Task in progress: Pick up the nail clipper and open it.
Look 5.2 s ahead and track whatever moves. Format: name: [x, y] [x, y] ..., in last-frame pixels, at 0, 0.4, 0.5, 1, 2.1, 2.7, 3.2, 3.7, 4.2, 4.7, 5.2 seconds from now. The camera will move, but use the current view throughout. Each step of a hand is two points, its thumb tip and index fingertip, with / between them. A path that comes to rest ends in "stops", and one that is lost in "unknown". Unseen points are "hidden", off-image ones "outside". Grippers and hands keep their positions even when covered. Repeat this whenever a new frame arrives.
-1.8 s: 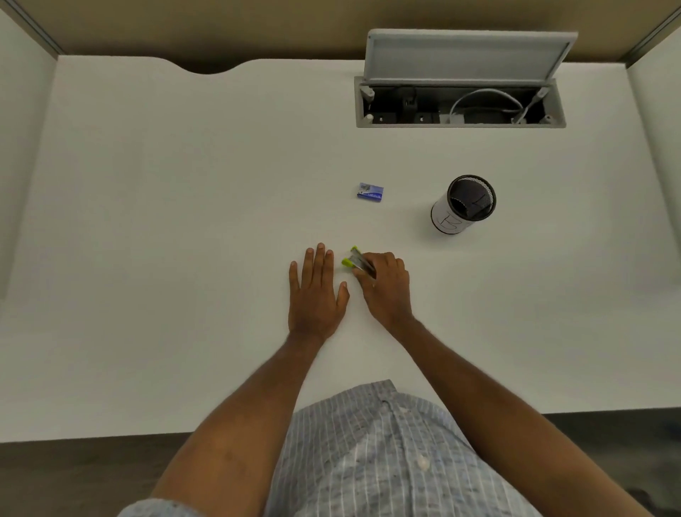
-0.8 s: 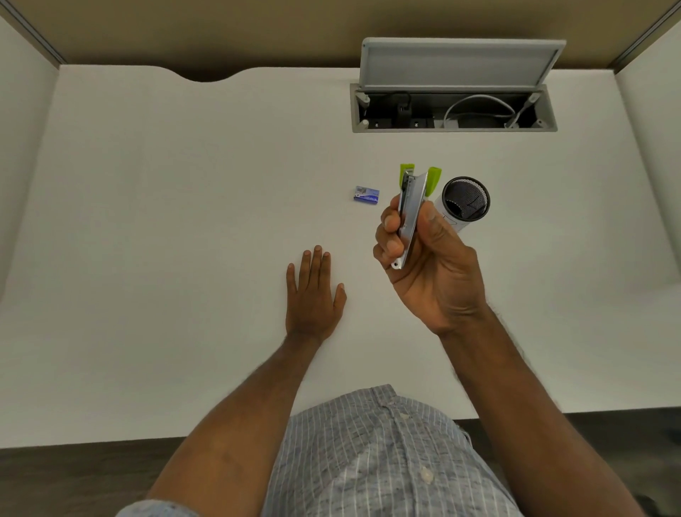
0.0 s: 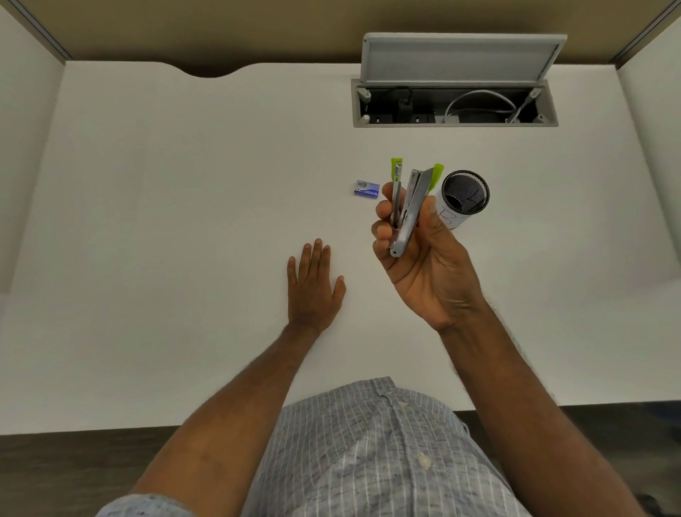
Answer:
small metal stapler with green tips: [411, 207] [404, 221] [399, 227] [392, 238] [375, 262] [380, 264] [383, 264] [377, 259] [368, 275] [370, 294] [366, 304]
left hand: [338, 276]/[323, 248] [364, 217]/[383, 220] [372, 195]/[404, 203] [377, 203]/[407, 203] [364, 234]/[387, 232] [372, 238]/[399, 235] [376, 237]/[404, 238] [367, 226]/[394, 221] [348, 215]/[368, 232] [358, 235]/[378, 248] [357, 247]/[376, 258]
right hand: [415, 201]/[376, 192] [413, 218]/[381, 208] [408, 222]/[378, 214] [400, 229]/[373, 219] [374, 237]/[369, 225] [380, 239]/[380, 219] [387, 237]/[384, 219] [385, 238]/[381, 220] [392, 273]/[379, 310] [377, 257]/[376, 238] [371, 267]/[369, 258]

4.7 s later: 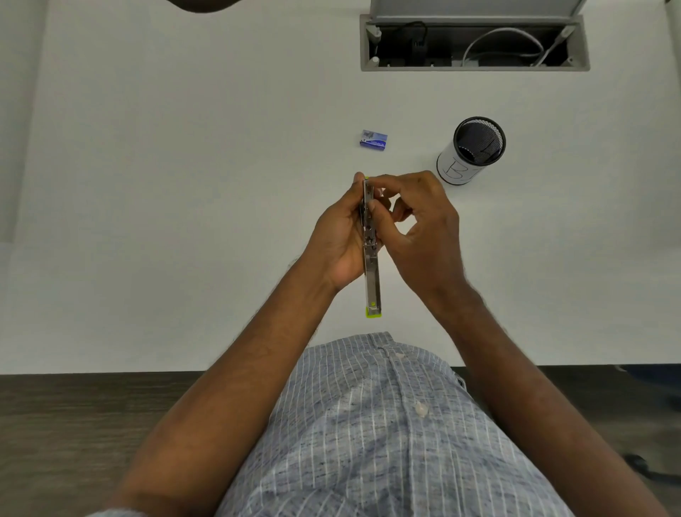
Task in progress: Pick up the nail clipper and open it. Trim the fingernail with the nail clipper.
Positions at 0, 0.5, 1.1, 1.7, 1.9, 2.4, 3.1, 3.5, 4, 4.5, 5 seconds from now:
small metal stapler with green tips: [370, 243] [366, 254] [370, 264] [367, 265] [367, 263] [365, 266] [355, 247] [344, 250] [367, 241] [364, 242] [348, 274]
left hand: [360, 181]/[381, 195] [358, 195]/[378, 206] [363, 200]/[386, 214] [360, 200]/[383, 216] [361, 197]/[384, 214] [357, 196]/[375, 215] [345, 189]/[361, 209] [358, 207]/[358, 229] [362, 248]/[360, 242] [361, 247]/[361, 238] [352, 236]/[364, 241]
right hand: [379, 203]/[378, 182] [372, 214]/[370, 205] [375, 230]/[377, 227] [371, 231]/[372, 224] [369, 228]/[370, 202] [367, 235]/[368, 228] [361, 248]/[369, 229] [373, 231]/[362, 221] [372, 244]/[359, 240] [371, 245]/[362, 243] [368, 256]/[362, 241]

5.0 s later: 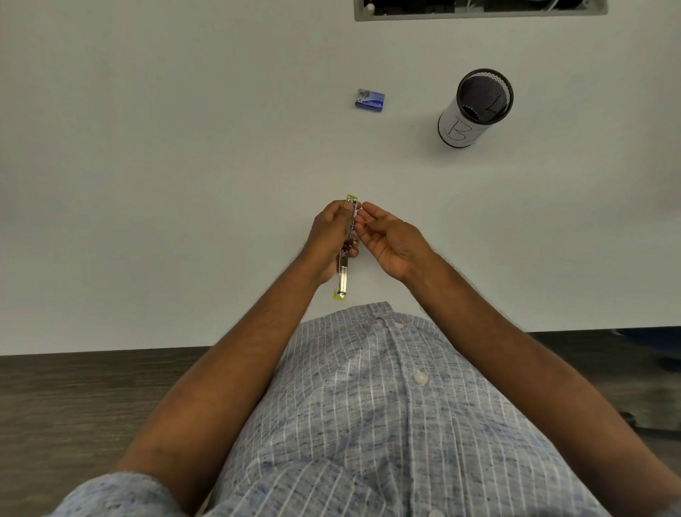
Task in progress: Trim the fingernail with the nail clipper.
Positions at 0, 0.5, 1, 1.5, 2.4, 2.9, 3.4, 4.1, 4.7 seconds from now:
small metal stapler with green tips: [346, 245] [346, 241] [353, 235] [365, 214] [365, 209] [369, 203] [374, 225] [374, 216] [372, 215]
left hand: [349, 204]/[362, 210] [347, 214]/[359, 205] [345, 215]/[357, 206] [352, 206]/[363, 200] [328, 215]/[334, 205] [336, 212]/[346, 202] [358, 200]/[371, 192] [357, 180]/[363, 179] [359, 190]/[363, 176]
right hand: [367, 225]/[360, 209] [376, 221]/[371, 205] [354, 222]/[359, 237] [366, 221]/[363, 222] [371, 215]/[386, 205] [372, 215]/[380, 222] [379, 211]/[356, 218] [376, 206]/[359, 213] [372, 204]/[357, 213]

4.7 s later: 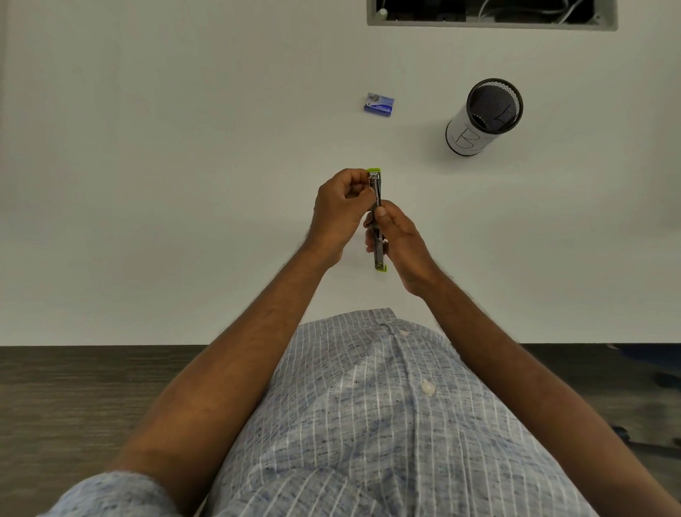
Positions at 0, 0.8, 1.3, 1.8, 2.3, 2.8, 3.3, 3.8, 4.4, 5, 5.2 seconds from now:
small metal stapler with green tips: [378, 220] [375, 216] [378, 216] [377, 215] [380, 207] [385, 208] [391, 207] [390, 227] [386, 225] [384, 222] [386, 219]
left hand: [366, 194]/[371, 179] [359, 209]/[374, 204] [354, 204]/[366, 203] [353, 204]/[368, 204] [355, 200]/[370, 198] [353, 200]/[369, 198] [346, 203]/[356, 194] [372, 196]/[381, 188] [372, 186]/[380, 191] [374, 185]/[382, 185] [373, 181]/[382, 184]
right hand: [378, 209]/[363, 217] [372, 225]/[377, 210] [377, 223]/[383, 214] [376, 222]/[385, 216] [377, 218]/[386, 216] [385, 214]/[391, 210] [393, 216]/[396, 213] [396, 209]/[377, 210] [387, 209]/[371, 210] [388, 208]/[371, 207] [388, 205]/[373, 202]

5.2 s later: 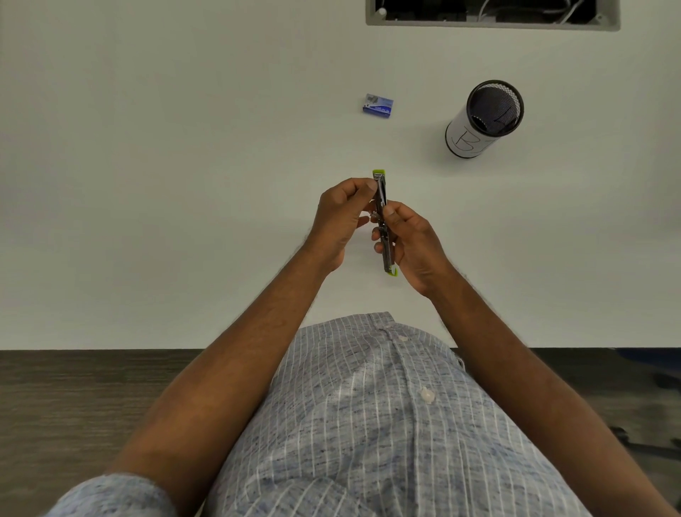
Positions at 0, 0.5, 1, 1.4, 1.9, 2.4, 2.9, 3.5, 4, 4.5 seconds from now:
small metal stapler with green tips: [384, 223] [388, 213] [389, 210] [392, 209] [383, 197] [378, 213] stops
left hand: [371, 185]/[380, 187] [380, 184]/[383, 178] [375, 175]/[382, 174] [375, 177]/[385, 174] [356, 194]/[375, 198] [351, 198]/[373, 204] [355, 199]/[367, 210] [358, 198]/[367, 208] [359, 192]/[368, 204] [360, 192]/[368, 203]
right hand: [387, 209]/[371, 206] [395, 202]/[375, 202] [395, 200]/[378, 196] [394, 201]/[382, 191] [387, 206]/[390, 193] [384, 219]/[386, 207] stops

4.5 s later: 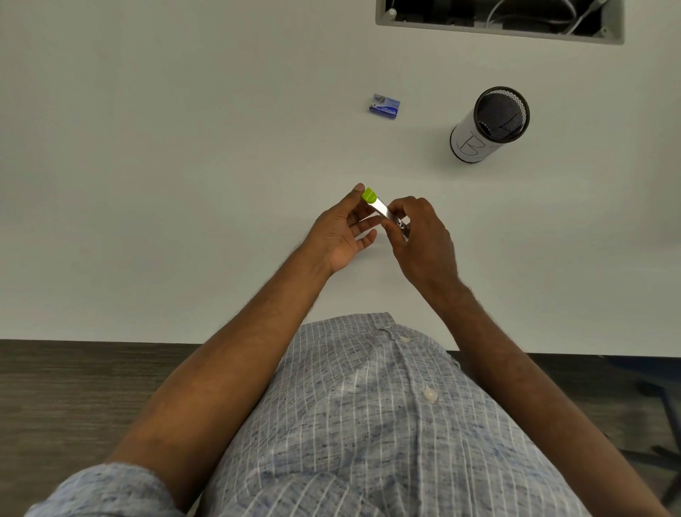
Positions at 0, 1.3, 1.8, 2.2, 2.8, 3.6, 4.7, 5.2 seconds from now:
small metal stapler with green tips: [385, 211] [391, 203] [387, 210] [383, 214] [396, 210] [395, 243] [411, 241] [411, 241]
left hand: [365, 192]/[372, 203] [368, 183]/[388, 207] [350, 193]/[371, 204] [349, 195]/[363, 195] [346, 207]/[357, 202] [383, 207]/[388, 206] [401, 216]/[407, 204] [400, 201]/[409, 203]
right hand: [386, 220]/[394, 213] [387, 215]/[393, 206] [386, 219]/[397, 209] [386, 221]/[394, 217] [393, 219]/[400, 218] [400, 222]/[384, 223] [416, 223]/[400, 218] [416, 223]/[401, 219]

